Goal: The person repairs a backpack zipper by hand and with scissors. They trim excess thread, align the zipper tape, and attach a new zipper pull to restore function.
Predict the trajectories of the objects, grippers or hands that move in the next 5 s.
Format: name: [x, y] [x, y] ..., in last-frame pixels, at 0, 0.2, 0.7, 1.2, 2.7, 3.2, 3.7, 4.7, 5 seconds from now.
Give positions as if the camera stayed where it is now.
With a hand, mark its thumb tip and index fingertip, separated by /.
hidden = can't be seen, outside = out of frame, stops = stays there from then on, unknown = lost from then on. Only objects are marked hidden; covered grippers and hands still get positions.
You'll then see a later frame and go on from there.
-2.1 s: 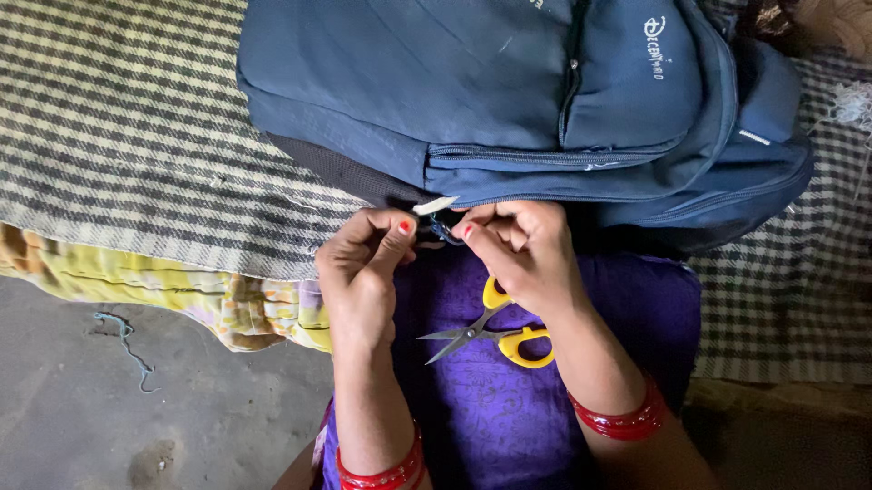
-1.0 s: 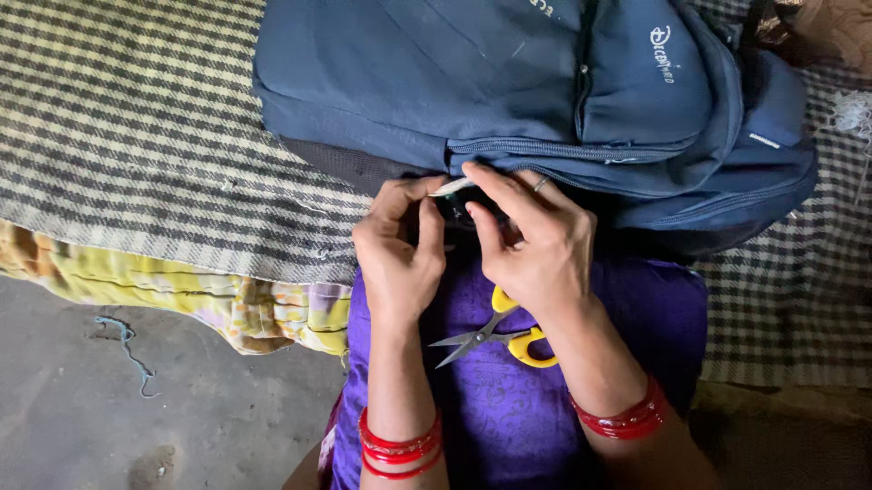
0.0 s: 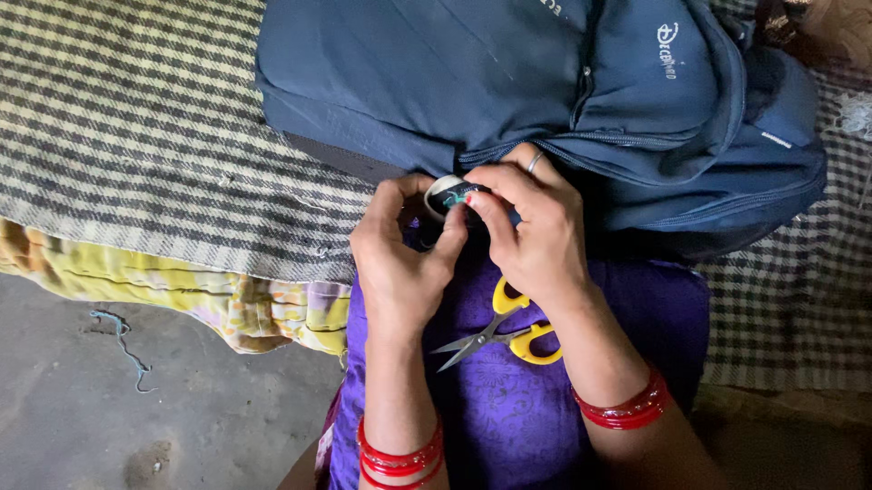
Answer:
left hand: [459, 207]/[434, 188] [449, 199]/[432, 189] [455, 203]/[437, 191] [439, 203]/[441, 189] [420, 174]/[426, 178] [460, 196]/[462, 195] [453, 196]/[465, 187] stops
right hand: [476, 184]/[475, 175] [474, 180]/[475, 170] [473, 177]/[472, 171] [473, 175]/[465, 168] [458, 215]/[460, 202] [464, 240]/[487, 233] [496, 207]/[506, 198] [541, 210]/[524, 222] [465, 225]/[488, 210]

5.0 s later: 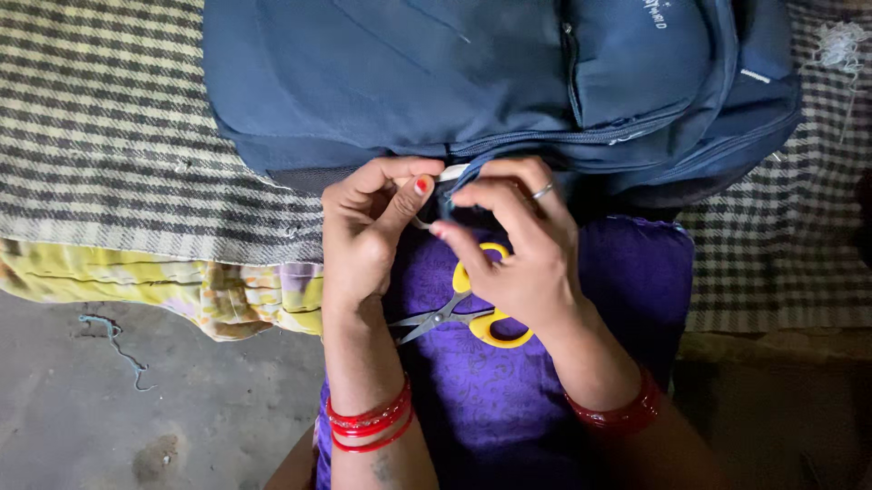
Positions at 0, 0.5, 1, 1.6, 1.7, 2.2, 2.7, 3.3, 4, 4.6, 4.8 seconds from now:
blue backpack: [497, 86] [498, 89] [492, 88] [491, 93] [495, 94] [494, 102] [499, 105] [496, 101] [497, 101] [501, 101] [504, 99]
yellow-handled scissors: [465, 309] [465, 309] [465, 309] [465, 309] [465, 309] [473, 305] [494, 304] [490, 279] [478, 264] [473, 267] [469, 261]
left hand: [426, 182]/[433, 167] [415, 220]/[436, 216] [458, 216]/[437, 198] [432, 254]/[425, 250] [432, 255]/[425, 249] [419, 241]/[410, 236] [429, 244]/[424, 239] [430, 242]/[426, 238] [431, 244]/[425, 240] stops
right hand: [441, 218]/[464, 200] [472, 220]/[479, 221] [478, 218]/[468, 223] [457, 218]/[454, 215] [457, 215]/[460, 208] [514, 319]/[487, 273] [527, 339]/[521, 332] [503, 301]/[507, 310] [503, 306]/[500, 291] [497, 322]/[487, 288] [487, 311]/[485, 284]

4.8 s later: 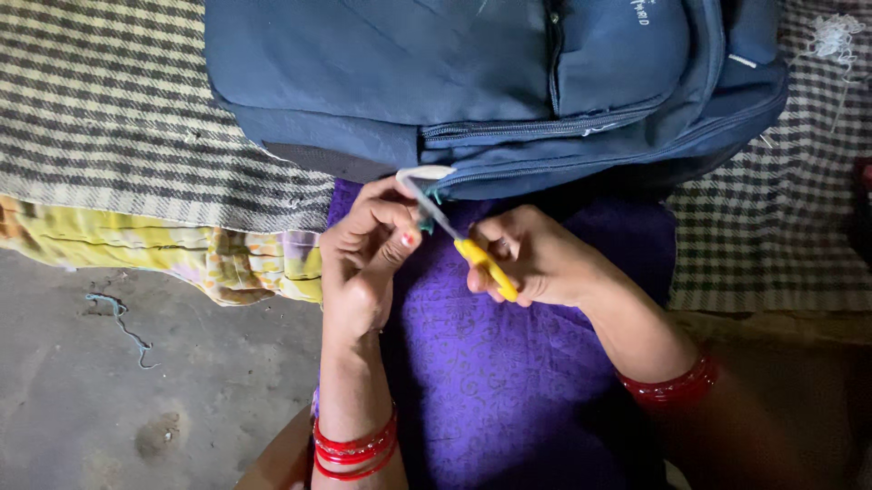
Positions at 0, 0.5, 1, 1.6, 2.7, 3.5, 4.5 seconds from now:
yellow-handled scissors: [462, 245] [481, 291] [510, 307] [500, 314] [500, 314] [500, 314] [548, 298]
left hand: [421, 233]/[416, 227] [230, 228]/[216, 218] [407, 209]/[392, 184] [417, 188]/[414, 189] [475, 215]/[415, 185] [454, 233]/[452, 221] [421, 219]/[421, 217]
right hand: [480, 294]/[479, 268] [499, 339]/[498, 324] [539, 284]/[533, 272] [454, 211]/[459, 183] [483, 210]/[475, 207] [480, 225]/[485, 223] [563, 342]/[551, 319]

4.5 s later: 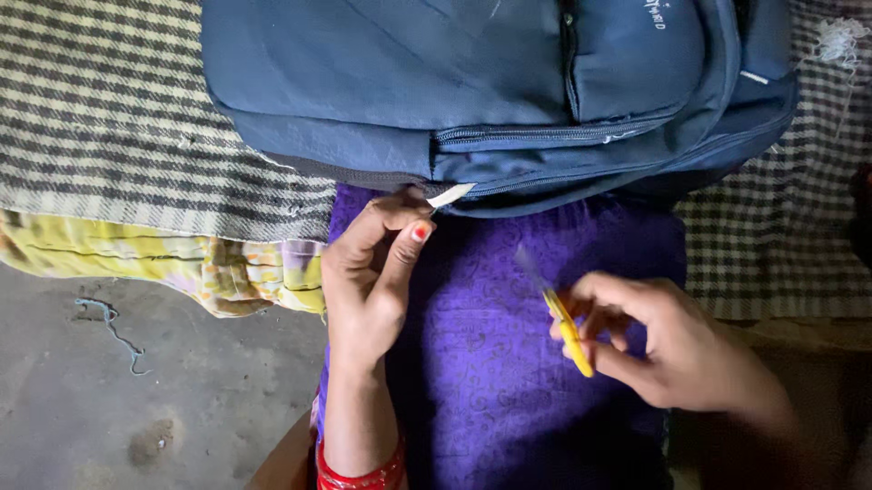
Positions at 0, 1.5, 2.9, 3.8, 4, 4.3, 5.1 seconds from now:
yellow-handled scissors: [556, 306] [490, 243] [498, 341] stops
left hand: [427, 225]/[427, 223] [439, 239]/[431, 242] [329, 196]/[307, 218] [410, 167]/[419, 179] [424, 184]/[434, 199] [425, 186]/[437, 190] [440, 198]/[433, 201]
right hand: [571, 352]/[559, 329] [504, 259]/[492, 263] [529, 319]/[516, 289] [467, 227]/[491, 230] [493, 231]/[511, 210] [456, 215]/[477, 191] [488, 197]/[489, 196]

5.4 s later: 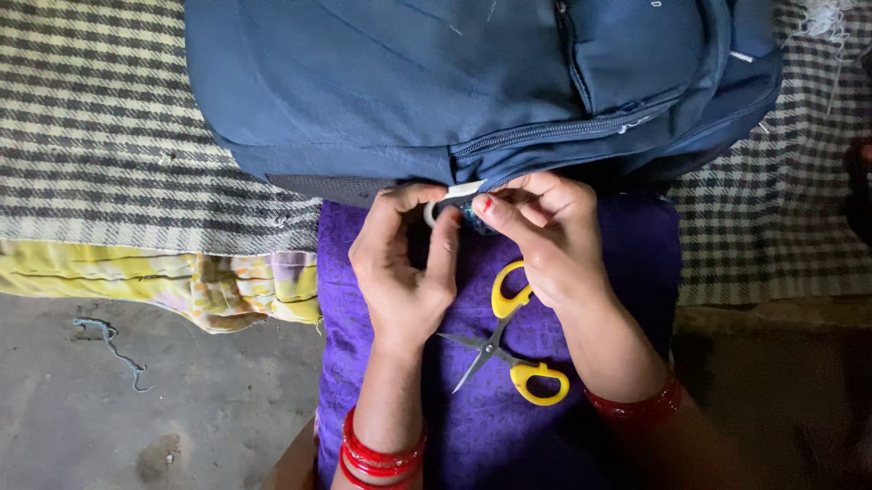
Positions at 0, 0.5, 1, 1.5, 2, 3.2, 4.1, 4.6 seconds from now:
left hand: [452, 211]/[438, 194] [451, 207]/[449, 195] [431, 194]/[431, 195] [451, 219]/[444, 202] [460, 205]/[443, 193] [452, 199]/[442, 185] [436, 186]/[436, 191] [456, 200]/[443, 185]
right hand: [484, 203]/[485, 197] [483, 198]/[487, 199] [460, 199]/[471, 205] [477, 199]/[490, 214] [471, 203]/[487, 217] [465, 216]/[465, 203] [468, 202]/[468, 199] [471, 201]/[473, 199]

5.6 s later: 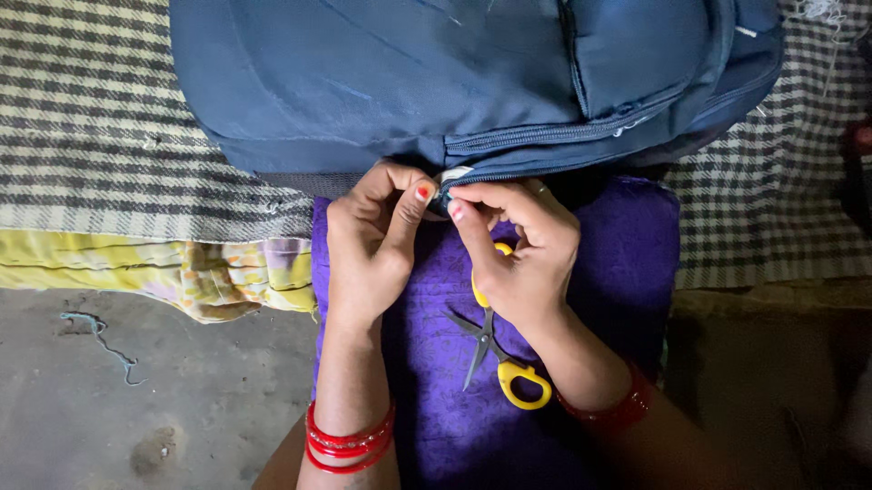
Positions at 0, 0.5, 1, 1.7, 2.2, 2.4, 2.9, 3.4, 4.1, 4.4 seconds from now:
blue backpack: [471, 84] [468, 84] [469, 85] [483, 81] [530, 64] [540, 38] [457, 21] outside outside outside
metal zipper pull: hidden hidden hidden hidden hidden hidden [781, 41] [781, 41] [733, 59] [654, 80]
left hand: [425, 186]/[431, 192] [432, 202]/[428, 190] [444, 209]/[436, 186] [421, 176]/[419, 174] [568, 205]/[574, 198] [585, 195]/[654, 127] [594, 184]/[670, 126] [616, 116]/[639, 89] [635, 133]/[662, 105] [627, 123]/[642, 102]
right hand: [454, 208]/[459, 193] [464, 194]/[465, 196] [481, 206]/[479, 208] [462, 237]/[479, 192] [609, 204]/[613, 166] [644, 196]/[638, 164] outside outside [735, 88]/[732, 74] [660, 91]/[656, 83]

